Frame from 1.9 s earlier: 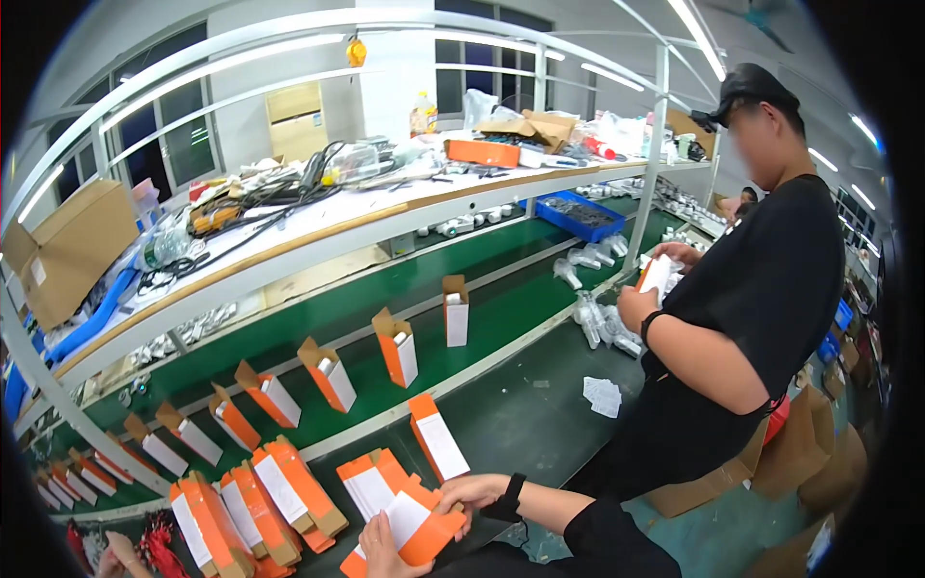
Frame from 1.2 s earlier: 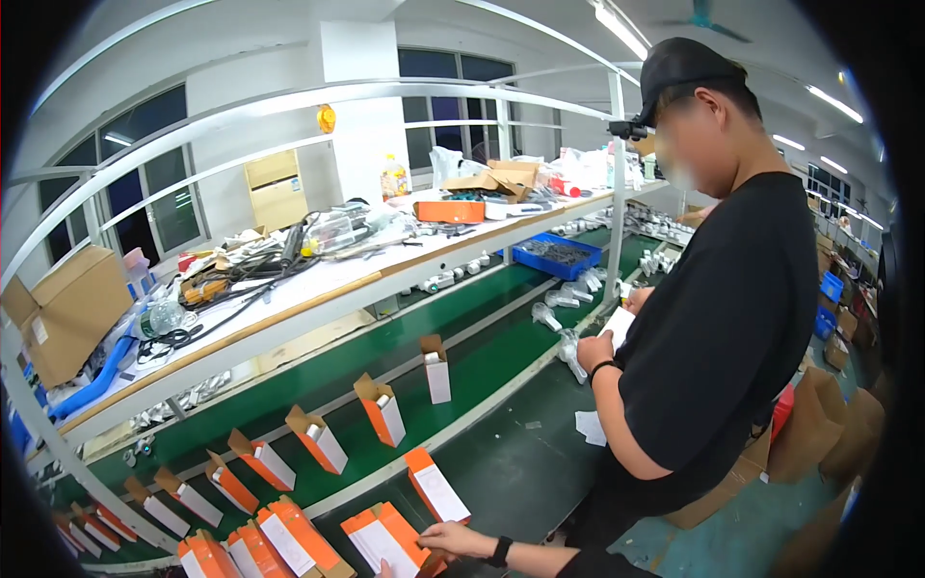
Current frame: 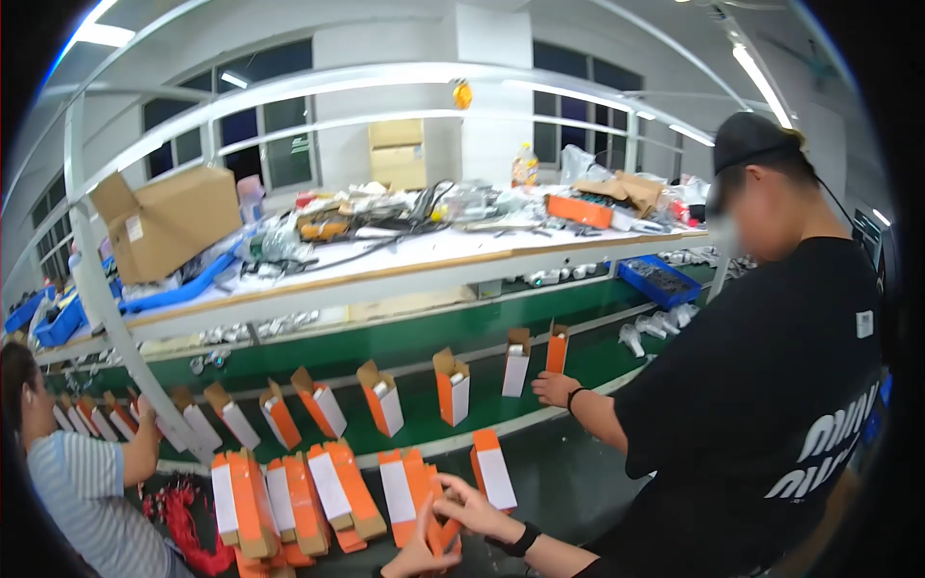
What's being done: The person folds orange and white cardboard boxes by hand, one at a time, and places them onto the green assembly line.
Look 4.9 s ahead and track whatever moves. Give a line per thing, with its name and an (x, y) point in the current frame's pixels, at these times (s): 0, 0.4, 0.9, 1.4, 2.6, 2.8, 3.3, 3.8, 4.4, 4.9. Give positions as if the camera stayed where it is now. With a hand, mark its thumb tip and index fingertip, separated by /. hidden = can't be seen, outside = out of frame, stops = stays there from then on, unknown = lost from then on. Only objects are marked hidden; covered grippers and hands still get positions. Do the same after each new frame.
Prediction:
orange and white cardboard box: (438, 520) (441, 536) (447, 532) (446, 528) (446, 529) (443, 530) (446, 531) (472, 519) (547, 457) (547, 457)
orange and white cardboard box: (403, 491) (403, 491) (403, 491) (403, 491) (403, 491) (403, 491) (403, 491) (403, 491) (414, 492) (423, 480)
left hand: (463, 557)/(438, 498) (455, 538)/(421, 500) (464, 539)/(440, 496) (462, 538)/(441, 497) (431, 507)/(422, 479) (432, 515)/(429, 483) (457, 528)/(449, 485) (517, 550)/(525, 515) (437, 520)/(391, 497) (436, 509)/(395, 492)
right hand: (438, 500)/(434, 478) (453, 502)/(444, 497) (462, 499)/(450, 503) (469, 492)/(458, 493) (447, 508)/(441, 491) (447, 509)/(440, 499) (455, 513)/(463, 509) (503, 506)/(493, 502) (479, 485)/(482, 472) (454, 489)/(457, 489)

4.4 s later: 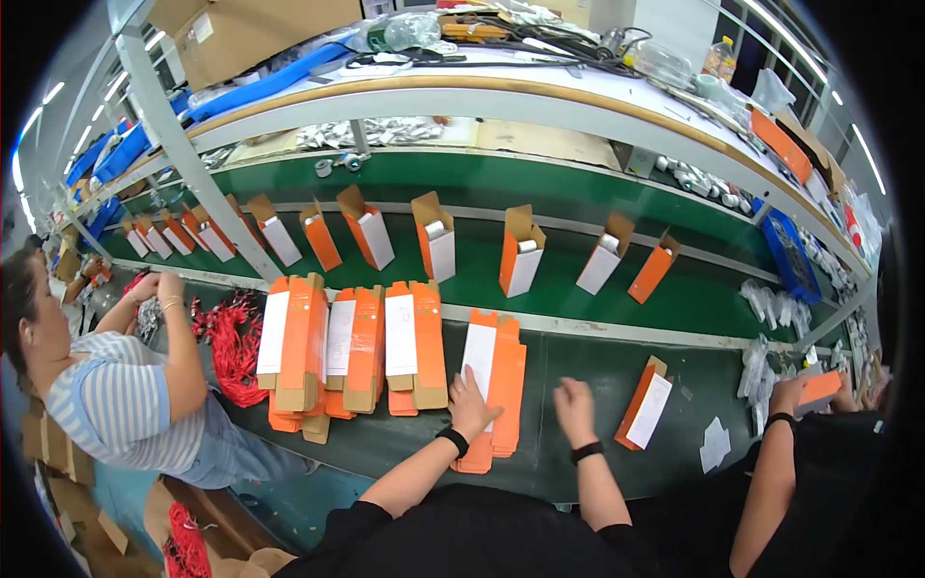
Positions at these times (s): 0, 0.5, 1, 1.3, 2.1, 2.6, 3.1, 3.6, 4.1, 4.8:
orange and white cardboard box: (488, 373) (502, 367) (535, 420) (524, 413) (538, 434) (574, 454) (549, 463) (549, 474) (559, 463) (642, 401)
left hand: (496, 411)/(461, 368) (503, 403)/(469, 367) (534, 462)/(514, 389) (516, 461)/(503, 391) (538, 452)/(528, 399) (549, 419)/(553, 393) (527, 431)/(535, 395) (524, 440)/(539, 401) (538, 476)/(545, 429) (506, 434)/(488, 390)
right hand: (557, 393)/(566, 379) (530, 384)/(533, 385) (553, 438)/(536, 426) (573, 417)/(564, 430) (576, 432)/(578, 401) (575, 426)/(589, 378) (545, 429)/(546, 399) (552, 428)/(541, 425) (545, 451)/(542, 440) (622, 424)/(649, 402)

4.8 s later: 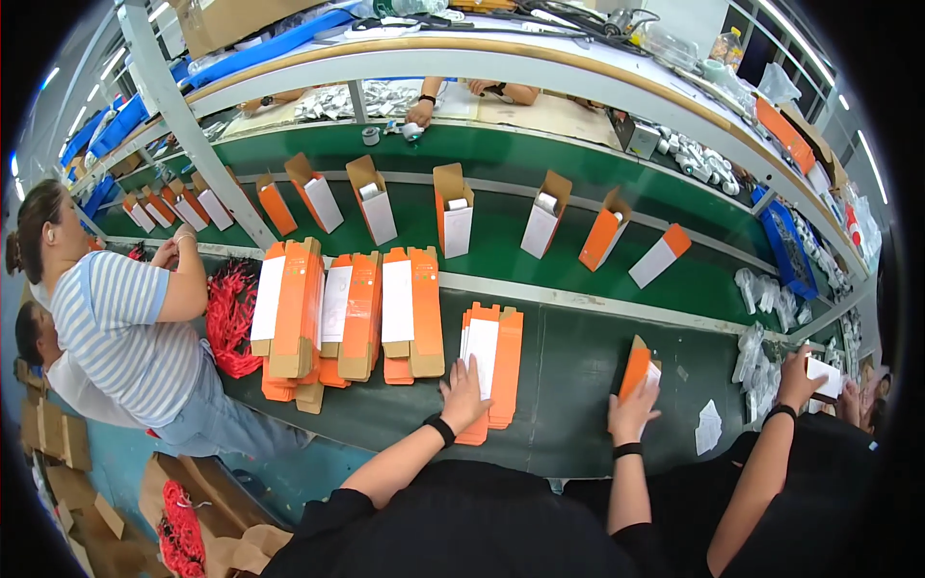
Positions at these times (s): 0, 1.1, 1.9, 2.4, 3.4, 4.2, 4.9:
orange and white cardboard box: (637, 374) (697, 261) stops
orange and white cardboard box: (487, 361) (504, 410) (533, 429) (530, 442) (509, 454) (539, 451) (571, 467)
left hand: (498, 403)/(481, 357) (528, 449)/(519, 376) (523, 399)/(528, 379) (534, 407)/(533, 394) (533, 421)/(547, 404) (531, 433)/(553, 399) (541, 475)/(551, 433)
right hand: (616, 399)/(644, 377) (558, 404)/(547, 405) (548, 406)/(552, 365) (542, 417)/(553, 409) (566, 419)/(567, 400) (544, 433)/(546, 432) (552, 443)/(563, 435)

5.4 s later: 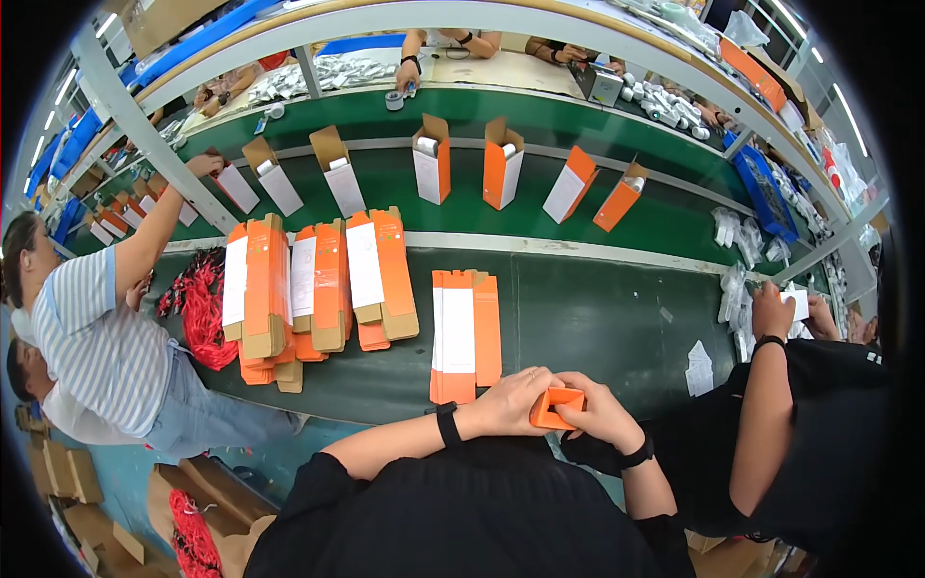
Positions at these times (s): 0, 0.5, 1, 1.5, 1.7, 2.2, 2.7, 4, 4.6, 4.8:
orange and white cardboard box: (556, 407) (584, 366) (708, 207) stops
orange and white cardboard box: (465, 332) (465, 332) (487, 294) (474, 325) (488, 341) (504, 358) (540, 339) (537, 376) (548, 391) (558, 395)
left hand: (554, 424)/(566, 385) (560, 409)/(578, 351) (483, 370)/(491, 340) (506, 343)/(452, 295) (519, 380)/(485, 307) (529, 396)/(504, 321) (544, 361)/(533, 311) (523, 348)/(533, 338) (544, 364)/(544, 351) (562, 386)/(561, 355)
right hand: (562, 405)/(555, 375) (612, 373)/(606, 351) (522, 306)/(539, 285) (492, 366)/(498, 356) (547, 313)/(534, 307) (540, 342)/(537, 340) (554, 327)/(581, 296) (561, 351)/(557, 333) (563, 363)/(560, 358) (569, 371)/(580, 362)

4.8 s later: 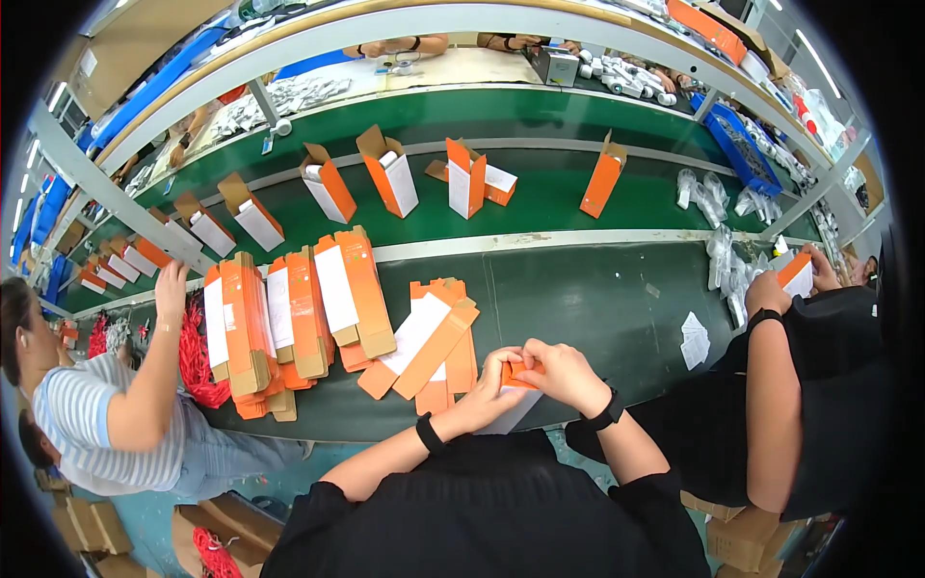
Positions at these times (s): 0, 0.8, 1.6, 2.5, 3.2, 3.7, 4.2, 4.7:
orange and white cardboard box: (513, 397) (547, 381) (673, 182) stops
orange and white cardboard box: (418, 342) (418, 342) (474, 313) (509, 363) (533, 367) (528, 370) (545, 372) (595, 362)
left hand: (517, 387)/(513, 356) (559, 420)/(565, 369) (468, 349)/(429, 317) (534, 401)/(494, 336) (542, 366)/(515, 327) (519, 347)/(510, 306) (540, 359)/(535, 315) (601, 383)/(585, 341)
right hand: (522, 372)/(533, 361) (583, 372)/(567, 355) (490, 317)/(500, 293) (544, 347)/(546, 355) (551, 331)/(547, 300) (553, 338)/(539, 327) (557, 343)/(556, 334) (593, 353)/(600, 343)

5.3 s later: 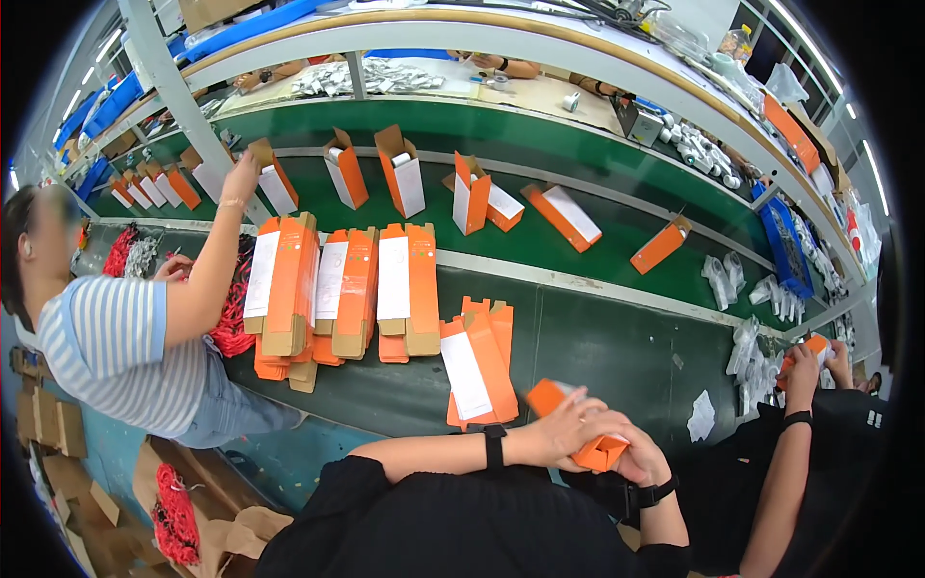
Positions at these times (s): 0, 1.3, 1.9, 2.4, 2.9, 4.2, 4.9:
orange and white cardboard box: (578, 426) (649, 386) stops
orange and white cardboard box: (476, 370) (520, 386) (525, 382) (511, 390) (518, 409) (567, 441) (635, 389)
left hand: (588, 463)/(614, 422) (536, 428)/(527, 355) (527, 416)/(523, 350) (506, 371)/(506, 345) (511, 390)/(521, 350) (562, 471)/(594, 425) (487, 389)/(461, 347)
right hand: (618, 420)/(602, 411) (573, 369)/(566, 357) (560, 364)/(560, 355) (526, 370)/(520, 345) (549, 388)/(538, 368) (587, 419)/(584, 402) (500, 377)/(510, 368)

